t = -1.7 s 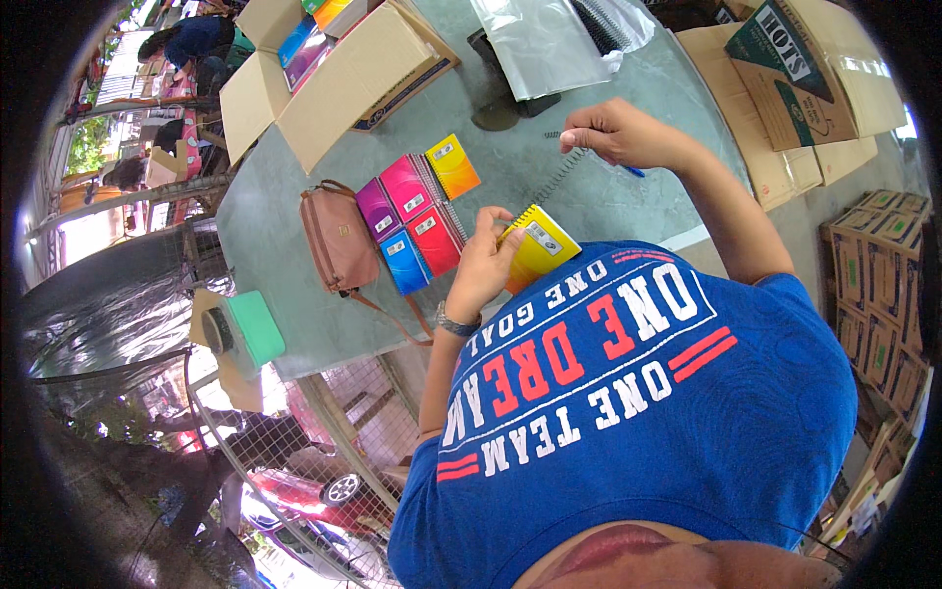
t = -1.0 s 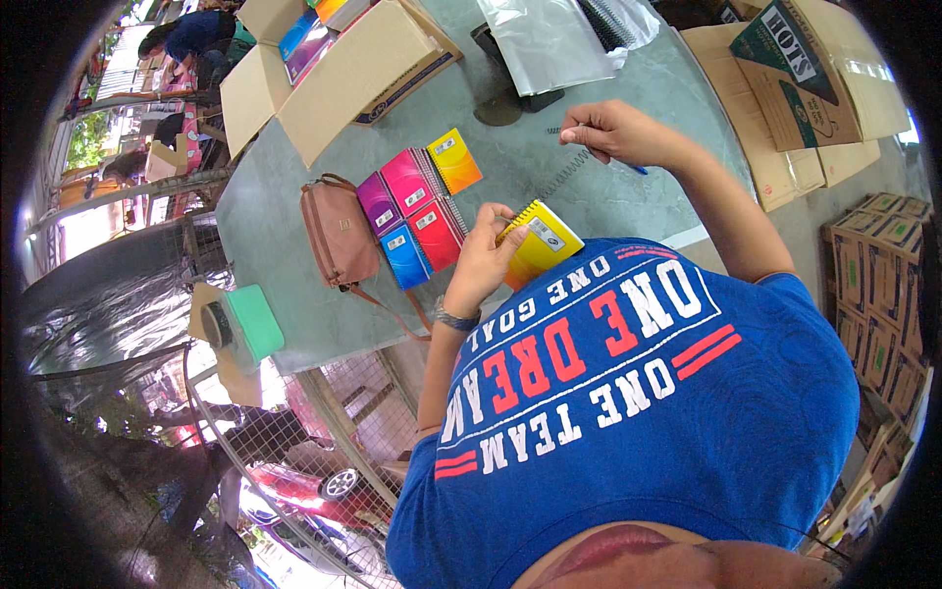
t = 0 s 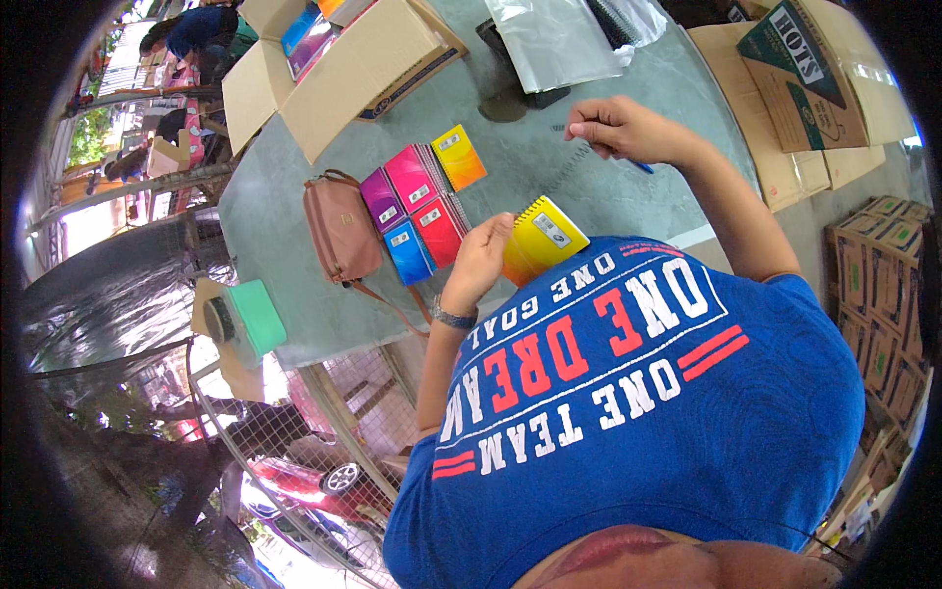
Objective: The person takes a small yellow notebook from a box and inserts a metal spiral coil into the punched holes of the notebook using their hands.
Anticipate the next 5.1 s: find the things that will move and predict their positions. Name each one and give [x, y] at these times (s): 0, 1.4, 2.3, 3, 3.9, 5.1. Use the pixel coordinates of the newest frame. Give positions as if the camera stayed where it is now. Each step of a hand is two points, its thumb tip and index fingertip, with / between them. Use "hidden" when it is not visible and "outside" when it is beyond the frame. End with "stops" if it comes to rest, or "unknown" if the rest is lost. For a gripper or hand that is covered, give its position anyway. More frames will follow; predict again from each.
small yellow notebook: [542, 240] [549, 237] [551, 235] [547, 230] [551, 230] [554, 225]
metal spiral coil: [552, 186] [549, 193] [548, 195] [545, 192] [550, 191] [541, 202]
right hand: [575, 141]/[582, 152] [577, 148]/[573, 149] [565, 155]/[562, 158] [575, 155]/[581, 166] [575, 152]/[574, 164] [569, 163]/[570, 161]

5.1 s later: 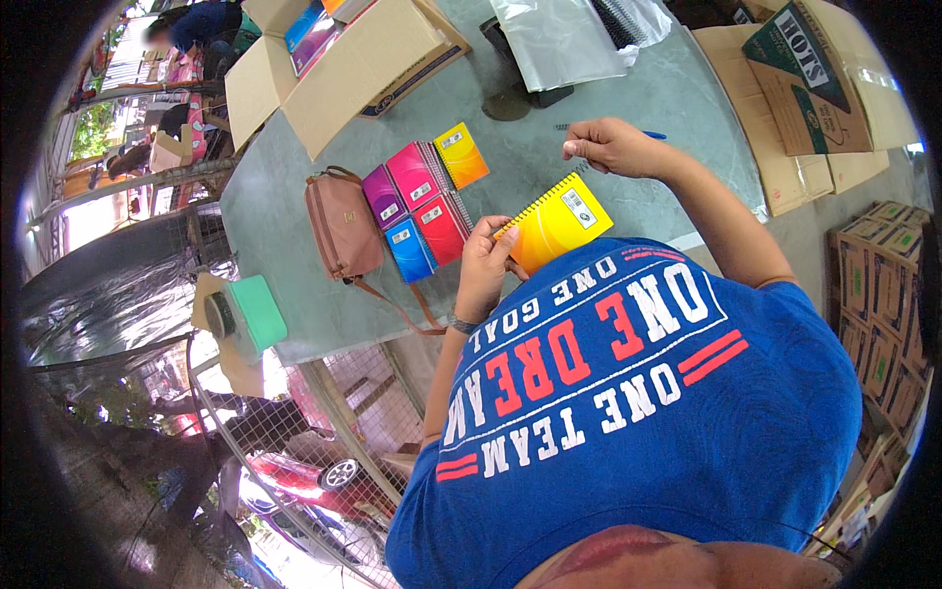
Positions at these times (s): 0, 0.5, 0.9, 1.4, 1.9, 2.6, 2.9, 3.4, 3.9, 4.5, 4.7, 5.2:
small yellow notebook: [553, 222] [556, 222] [553, 223] [517, 188] [500, 176] [505, 179] [498, 180] [467, 188] [476, 187] [487, 189] [481, 180] [474, 159]
metal spiral coil: [540, 199] [546, 195] [543, 199] [506, 182] [496, 175] [532, 163] [528, 176] [495, 180] [502, 181] [503, 182] [493, 174] [486, 155]
blue-handled pliers: [651, 135] [651, 135] [620, 149] [539, 209] [528, 222] [546, 158] [548, 175] [545, 215] [540, 215] [543, 218] [532, 215] [534, 201]
left hand: [501, 220]/[517, 228] [501, 221]/[518, 233] [509, 224]/[521, 226] [500, 217]/[501, 211] [494, 223]/[488, 207] [488, 205]/[440, 193] [497, 212]/[505, 195] [473, 214]/[485, 200] [477, 211]/[492, 202] [484, 213]/[501, 200] [478, 207]/[496, 191] [471, 187]/[490, 173]
right hand: [569, 160]/[570, 157] [567, 155]/[577, 165] [628, 166]/[631, 135] [564, 227]/[536, 184] [551, 232]/[525, 221] [529, 177]/[526, 153] [523, 163]/[518, 152] [556, 215]/[539, 196] [549, 208]/[544, 198] [550, 219]/[547, 204] [541, 211]/[535, 193] [541, 205]/[534, 183]

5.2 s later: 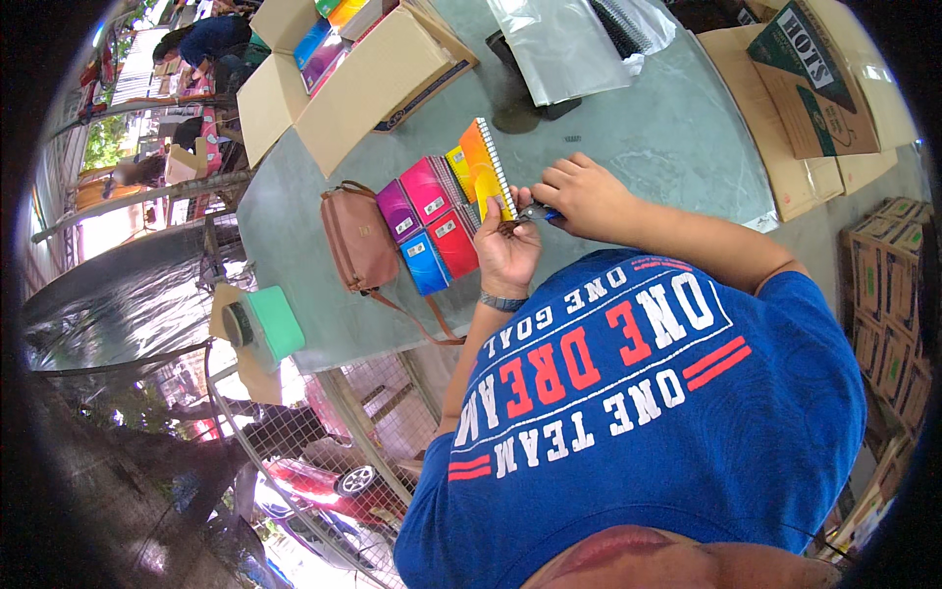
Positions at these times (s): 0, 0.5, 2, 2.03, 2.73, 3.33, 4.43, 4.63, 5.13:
blue-handled pliers: [545, 214] [556, 198] [669, 144] [669, 143] [686, 158] stops
small yellow notebook: hidden [353, 4] [353, 4] [353, 4] [353, 4] [340, 15] [576, 247] [558, 248] [567, 248]
left hand: [483, 200]/[501, 186] [495, 200]/[511, 186] [482, 198]/[489, 193] [482, 199]/[489, 195] [362, 21]/[350, 10] [324, 27]/[320, 19] [577, 221]/[563, 236] [552, 225]/[556, 228] [560, 235]/[564, 233]
right hand: [552, 217]/[545, 196] [564, 226]/[560, 210] [667, 152]/[672, 128] [667, 152]/[672, 127] [681, 128]/[687, 113] [624, 37]/[626, 24] [626, 35]/[621, 26] [625, 32]/[618, 22] [594, 142]/[579, 133]

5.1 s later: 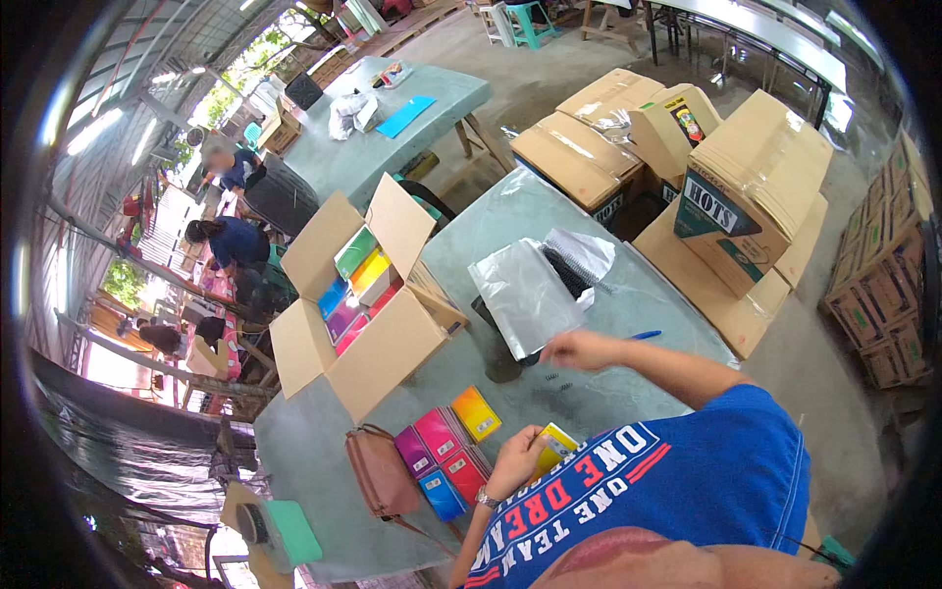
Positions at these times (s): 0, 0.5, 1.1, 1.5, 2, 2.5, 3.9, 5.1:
small yellow notebook: [552, 446] [557, 459] [562, 464] [577, 459] [573, 462] [575, 460] [554, 458] [555, 461]
metal spiral coil: [548, 358] [599, 390] [556, 444] [570, 428] [576, 431] [568, 432] [554, 436] [552, 423]
left hand: [545, 437]/[549, 436] [550, 448]/[548, 445] [552, 454]/[548, 452] [564, 452]/[553, 435] [571, 455]/[560, 438] [563, 444]/[556, 444] [543, 444]/[543, 441] [540, 456]/[533, 454]
right hand: [557, 360]/[546, 356] [563, 438]/[546, 435] [568, 447]/[546, 448] [583, 438]/[560, 425] [588, 433]/[574, 426] [579, 436]/[564, 425] [560, 432]/[546, 422] [563, 394]/[569, 392]

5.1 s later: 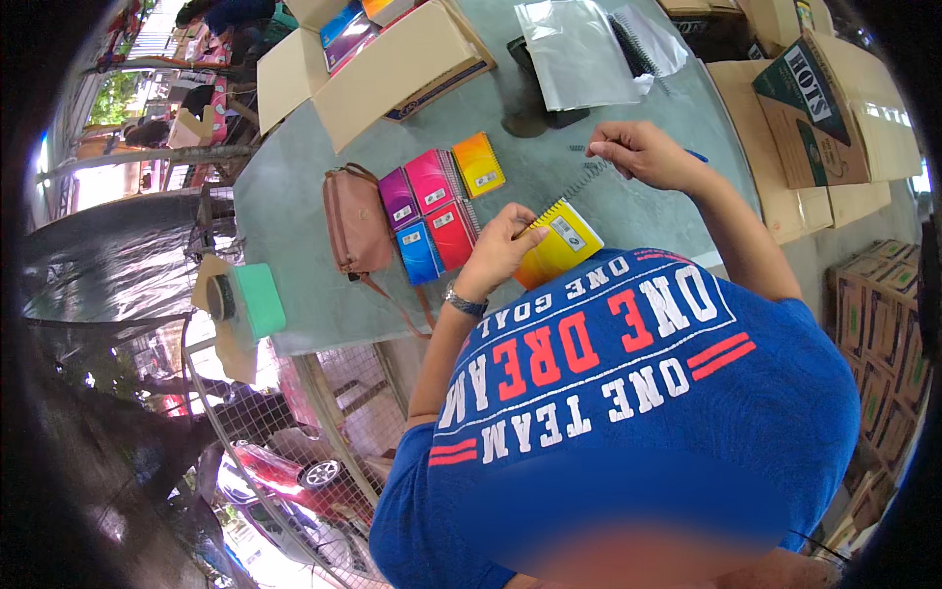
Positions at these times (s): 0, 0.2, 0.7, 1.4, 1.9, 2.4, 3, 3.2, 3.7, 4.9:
metal spiral coil: [571, 191] [573, 186] [570, 194] [571, 195] [568, 209] [569, 209] [566, 209] stops
right hand: [595, 159]/[601, 162] [598, 164]/[597, 167] [597, 162]/[595, 166] [591, 158]/[596, 164] [598, 178]/[603, 176] [596, 169]/[600, 176] [602, 167]/[604, 177] [596, 172]/[601, 180] [596, 175]/[600, 183] [595, 177]/[593, 184]

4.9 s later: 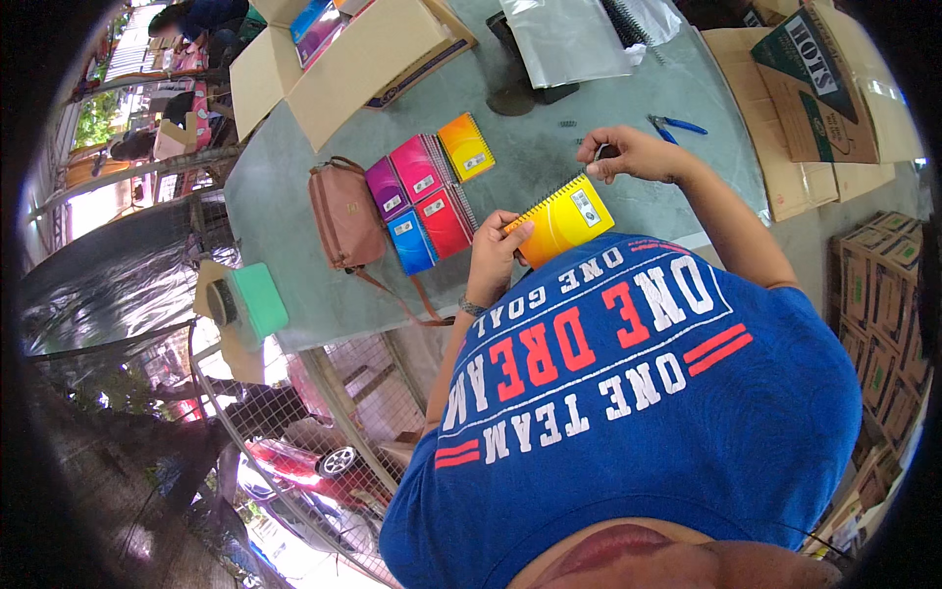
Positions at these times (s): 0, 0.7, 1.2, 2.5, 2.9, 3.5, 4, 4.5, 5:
blue-handled pliers: [671, 127] [671, 127] [671, 127] [526, 214] [551, 223] [554, 158] [552, 176] [552, 207] [549, 207]
small yellow notebook: [559, 219] [562, 215] [565, 214] [507, 183] [506, 183] [511, 176] [490, 166] [484, 176] [496, 178]
metal spiral coil: [553, 194] [552, 193] [554, 191] [510, 175] [511, 174] [525, 155] [517, 155] [508, 172] [522, 177]
left hand: [528, 223]/[525, 219] [530, 221]/[525, 221] [531, 220]/[527, 219] [501, 211]/[496, 199] [498, 209]/[494, 198] [486, 194]/[453, 184] [499, 197]/[507, 184] [483, 203]/[493, 194] [499, 203]/[503, 194]
right hand: [587, 156]/[585, 163] [583, 154]/[586, 162] [584, 154]/[584, 165] [542, 236]/[522, 200] [540, 211]/[530, 226] [529, 173]/[525, 155] [520, 178]/[524, 164] [562, 224]/[542, 205] [566, 208]/[551, 193]

